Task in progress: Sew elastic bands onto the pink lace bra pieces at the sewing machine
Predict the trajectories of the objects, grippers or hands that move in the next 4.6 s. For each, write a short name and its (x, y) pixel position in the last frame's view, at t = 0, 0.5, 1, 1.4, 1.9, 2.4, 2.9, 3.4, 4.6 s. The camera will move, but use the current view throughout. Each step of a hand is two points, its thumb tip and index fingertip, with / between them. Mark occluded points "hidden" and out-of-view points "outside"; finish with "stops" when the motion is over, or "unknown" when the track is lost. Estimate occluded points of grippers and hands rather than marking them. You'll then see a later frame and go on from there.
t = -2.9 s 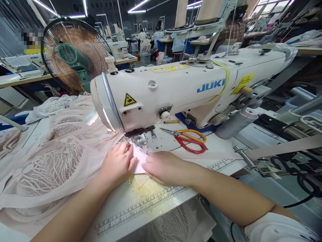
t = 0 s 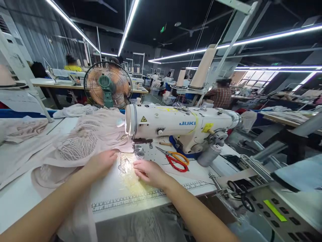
pink lace bra piece: hidden (73, 177) (75, 202) (81, 186) (91, 182) (95, 182) (93, 173) (93, 167) (97, 159)
right hand: (137, 172)/(138, 177) (111, 205)/(109, 192) (119, 224)/(115, 225) (139, 176)/(137, 180) (126, 181)/(128, 175) (124, 175)/(123, 167) (132, 176)/(132, 177) (135, 176)/(135, 180) (138, 174)/(138, 172)

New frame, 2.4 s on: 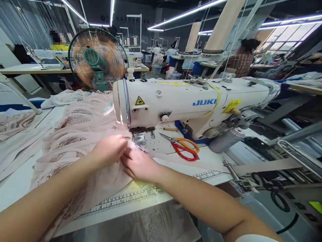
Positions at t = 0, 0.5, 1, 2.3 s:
pink lace bra piece: (88, 182) (85, 172) (83, 165) (86, 156)
left hand: (125, 144)/(126, 146) (127, 151)/(131, 146) (128, 148)/(132, 146) (131, 155)/(134, 157)
right hand: (122, 170)/(121, 160) (131, 170)/(132, 171) (135, 171)/(135, 174) (137, 168)/(138, 165)

